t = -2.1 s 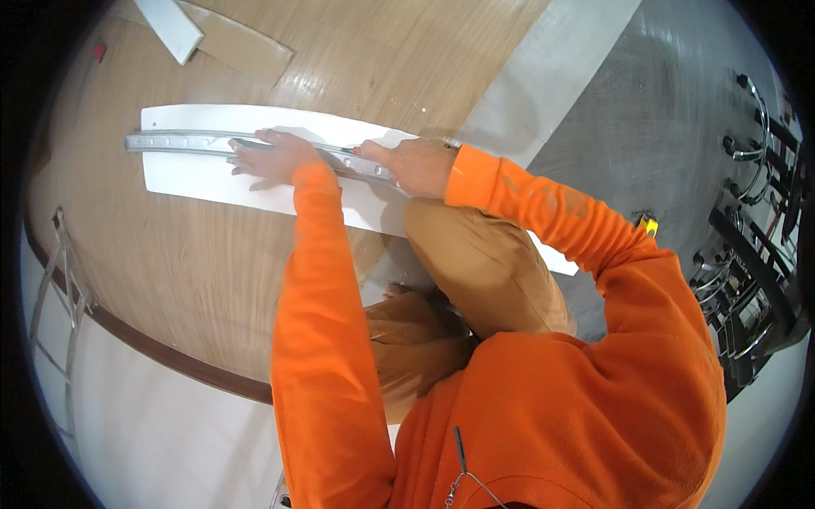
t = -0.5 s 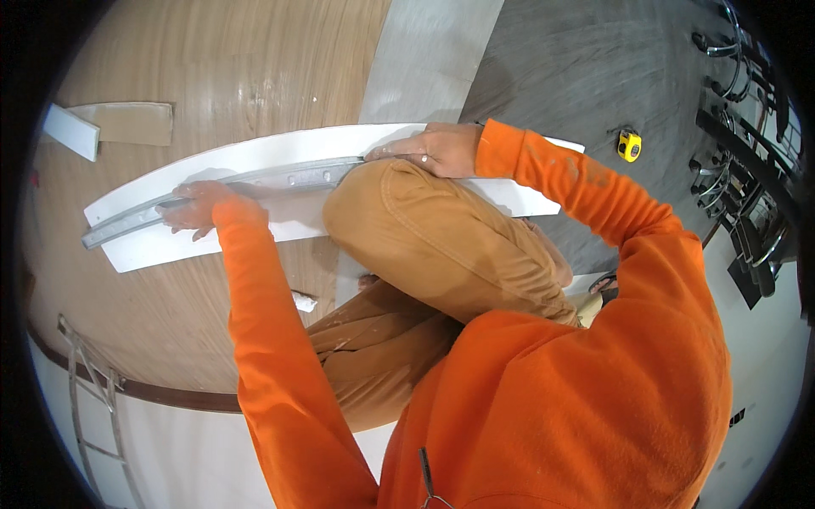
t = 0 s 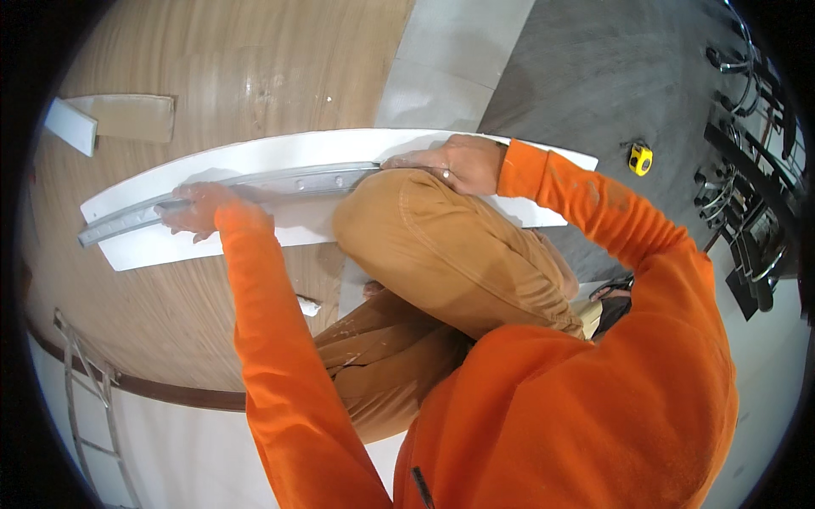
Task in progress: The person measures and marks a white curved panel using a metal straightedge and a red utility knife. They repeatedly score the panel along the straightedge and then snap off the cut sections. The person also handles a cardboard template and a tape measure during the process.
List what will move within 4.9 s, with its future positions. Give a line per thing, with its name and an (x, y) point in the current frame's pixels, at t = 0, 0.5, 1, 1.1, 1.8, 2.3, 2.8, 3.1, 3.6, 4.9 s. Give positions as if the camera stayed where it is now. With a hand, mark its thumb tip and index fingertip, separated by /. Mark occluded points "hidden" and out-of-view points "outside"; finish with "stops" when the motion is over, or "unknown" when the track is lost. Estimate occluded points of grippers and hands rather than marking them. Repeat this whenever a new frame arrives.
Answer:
long metal straightedge: (337, 179) (337, 186) (337, 190) (338, 190) (339, 192) (338, 187) (339, 184) (338, 184) (379, 173) (383, 169)
red utility knife: (395, 167) (391, 167) (389, 170) (390, 170) (434, 168) (430, 169) (405, 168) (458, 167) (474, 168) (548, 176)
right hand: (435, 170)/(386, 163) (434, 182)/(393, 167) (429, 190)/(392, 169) (432, 192)/(393, 169) (468, 194)/(431, 166) (436, 172)/(454, 172) (408, 169)/(433, 177) (457, 171)/(482, 178) (473, 173)/(492, 178) (542, 179)/(555, 181)

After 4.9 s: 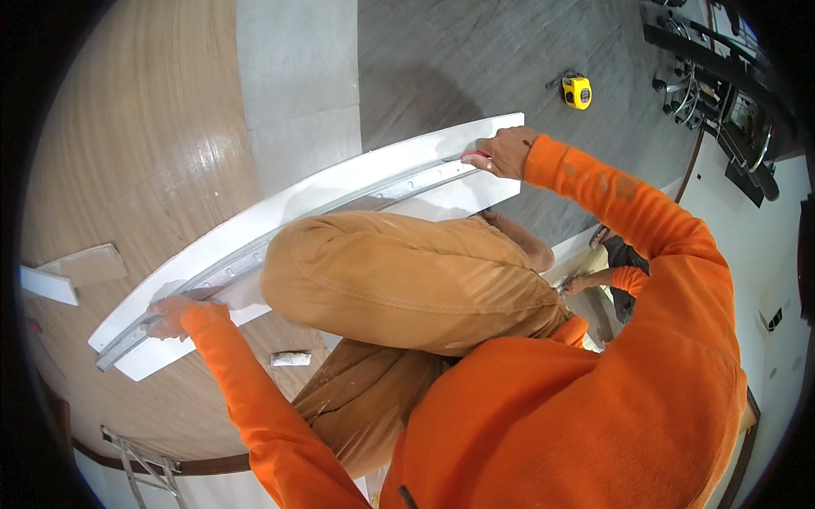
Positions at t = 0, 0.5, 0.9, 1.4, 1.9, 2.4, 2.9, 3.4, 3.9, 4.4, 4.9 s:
long metal straightedge: (318, 210) (334, 206) (339, 206) (338, 205) (339, 206) (339, 205) (339, 204) (335, 198) (334, 200) (333, 204) (291, 220)
red utility knife: (474, 155) (531, 141) (506, 150) (489, 150) (519, 145) (524, 143) (526, 145) (525, 138) (526, 140) (537, 141) (549, 143)
left hand: (147, 311)/(143, 323) (150, 309)/(147, 325) (148, 308)/(145, 323) (150, 308)/(147, 323) (150, 307)/(148, 322) (147, 307)/(144, 322) (147, 309)/(141, 324) (149, 308)/(142, 324) (147, 307)/(143, 323) (148, 309)/(143, 327) (179, 292)/(155, 301)
right hand: (465, 162)/(487, 156) (524, 147)/(540, 144) (499, 156)/(516, 154) (478, 158)/(494, 152) (513, 150)/(525, 145) (514, 148)/(522, 141) (515, 147)/(521, 140) (516, 144)/(522, 137) (517, 145)/(520, 137) (643, 154)/(651, 155) (539, 152)/(546, 132)

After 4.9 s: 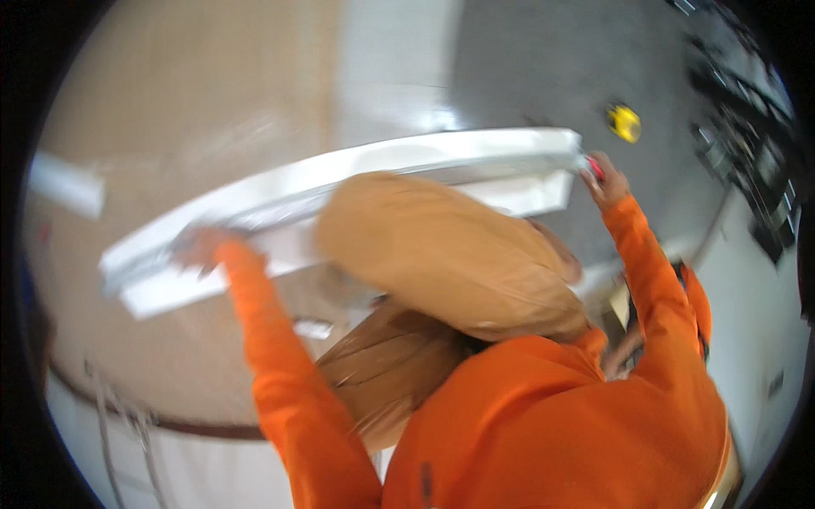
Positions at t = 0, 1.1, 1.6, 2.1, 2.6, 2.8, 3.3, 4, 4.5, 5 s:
long metal straightedge: (350, 183) (300, 168) (313, 214) (318, 222) (322, 219) (368, 215) (417, 208) stops
red utility knife: (595, 167) (542, 139) (536, 179) (541, 188) (538, 193) (567, 194) (584, 192) stops
left hand: (209, 235)/(182, 237) (194, 198)/(166, 230) (212, 232)/(182, 257) (214, 241)/(185, 260) (189, 238)/(170, 264) (184, 240)/(166, 261) (155, 266)/(147, 281) (156, 268)/(159, 269) (160, 264)/(153, 279) (162, 263)/(151, 287)
right hand: (585, 173)/(593, 156) (529, 149)/(538, 124) (531, 185)/(533, 164) (539, 191)/(537, 168) (536, 196)/(536, 174) (546, 197)/(567, 171) (563, 189)/(564, 192) stops

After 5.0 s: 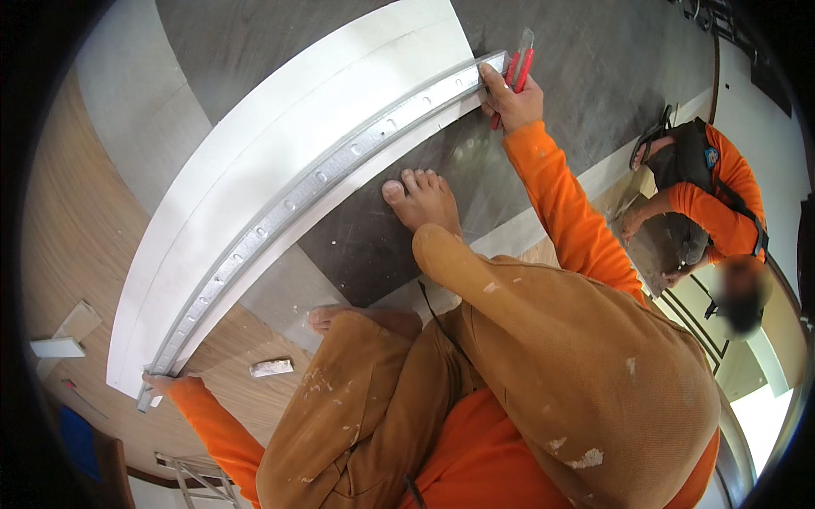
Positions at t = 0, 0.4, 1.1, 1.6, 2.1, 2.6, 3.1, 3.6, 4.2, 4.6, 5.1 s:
long metal straightedge: (294, 204) (293, 197) (208, 293) (212, 275) (210, 266) (279, 220) (267, 219) (267, 220) (271, 224) (275, 214) (272, 214)
red utility knife: (523, 66) (521, 64) (536, 55) (550, 41) (549, 55) (523, 68) (512, 58) (517, 63) (519, 69) (515, 64) (513, 62)
left hand: (141, 369)/(151, 388) (143, 367)/(152, 382) (153, 355)/(155, 383) (150, 355)/(153, 380) (145, 347)/(148, 370) (146, 377)/(153, 378) (145, 368)/(153, 372) (150, 362)/(154, 373) stops
right hand: (482, 69)/(491, 77) (483, 69)/(493, 71) (511, 52)/(526, 42) (526, 45)/(535, 32) (543, 43)/(511, 44) (489, 69)/(496, 73) (478, 62)/(487, 66) (477, 62)/(483, 72) (481, 68)/(485, 74) (477, 65)/(483, 69) (475, 61)/(484, 69)

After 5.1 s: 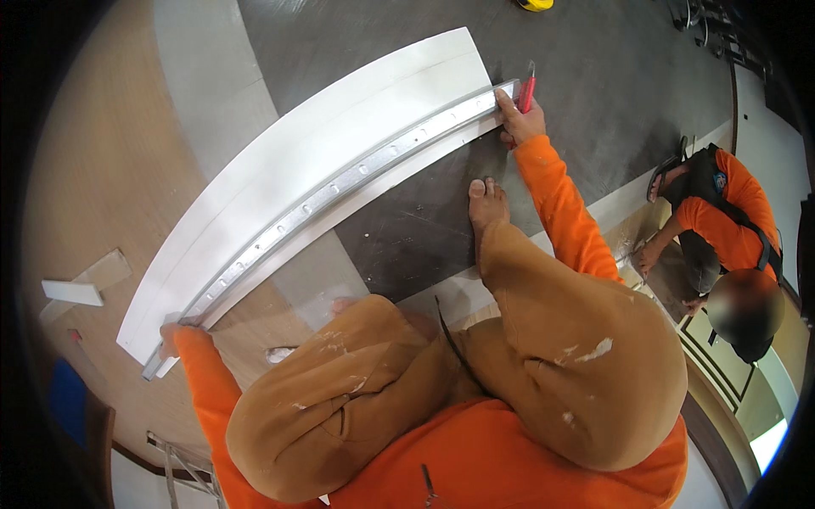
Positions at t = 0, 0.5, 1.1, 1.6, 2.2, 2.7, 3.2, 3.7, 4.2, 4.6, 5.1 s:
long metal straightedge: (313, 205) (314, 204) (313, 209) (292, 215) (268, 216) (371, 48) (234, 144) (281, 207) (304, 198) (329, 199) (341, 194)
red utility knife: (527, 93) (530, 93) (531, 91) (525, 81) (517, 55) (572, 5) (310, 223) (536, 101) (514, 87) (525, 104) (525, 107)
large white panel: (298, 181) (298, 181) (298, 181) (298, 181) (257, 185) (370, 29) (243, 121) (269, 149) (277, 160) (300, 186) (300, 186)
left hand: (168, 329)/(167, 341) (169, 329)/(167, 342) (166, 326)/(171, 333) (163, 329)/(167, 344) (163, 315)/(169, 318) (288, 280)/(277, 293) (225, 289)/(218, 297) (166, 308)/(172, 306) (170, 329)/(175, 324) (168, 316)/(175, 342) (169, 318)/(172, 347)
right hand: (495, 92)/(504, 101) (497, 93)/(503, 102) (496, 96)/(506, 103) (493, 83)/(504, 93) (492, 70)/(507, 80) (539, 16)/(541, 16) (330, 212)/(289, 221) (507, 110)/(515, 90) (486, 94)/(501, 84) (494, 110)/(507, 101) (497, 111)/(511, 101)

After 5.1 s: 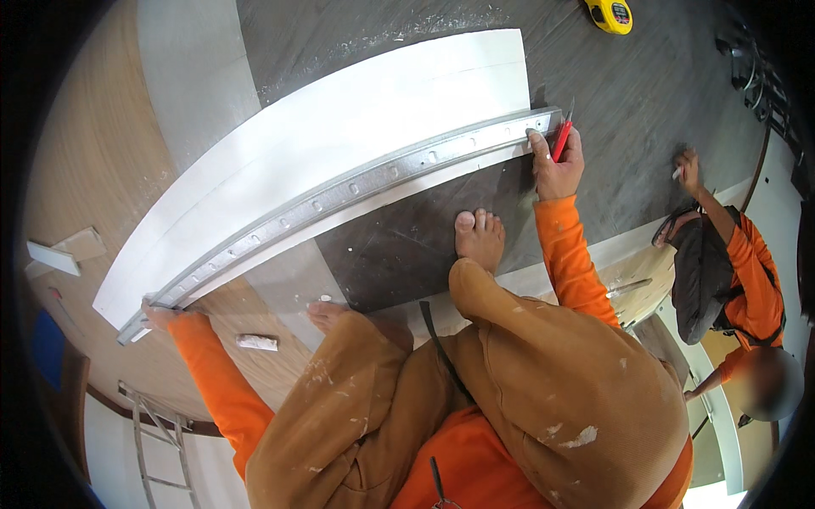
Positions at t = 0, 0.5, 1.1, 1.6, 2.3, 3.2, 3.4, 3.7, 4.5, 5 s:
long metal straightedge: (331, 197) (329, 191) (316, 197) (309, 200) (233, 237) (275, 187) (276, 186) (275, 189) (275, 190) (233, 232)
red utility knife: (562, 137) (559, 132) (557, 130) (561, 128) (581, 118) stops
right hand: (529, 134)/(547, 123) (528, 127)/(549, 116) (527, 125)/(548, 113) (533, 123)/(552, 114) (561, 113)/(577, 105) stops

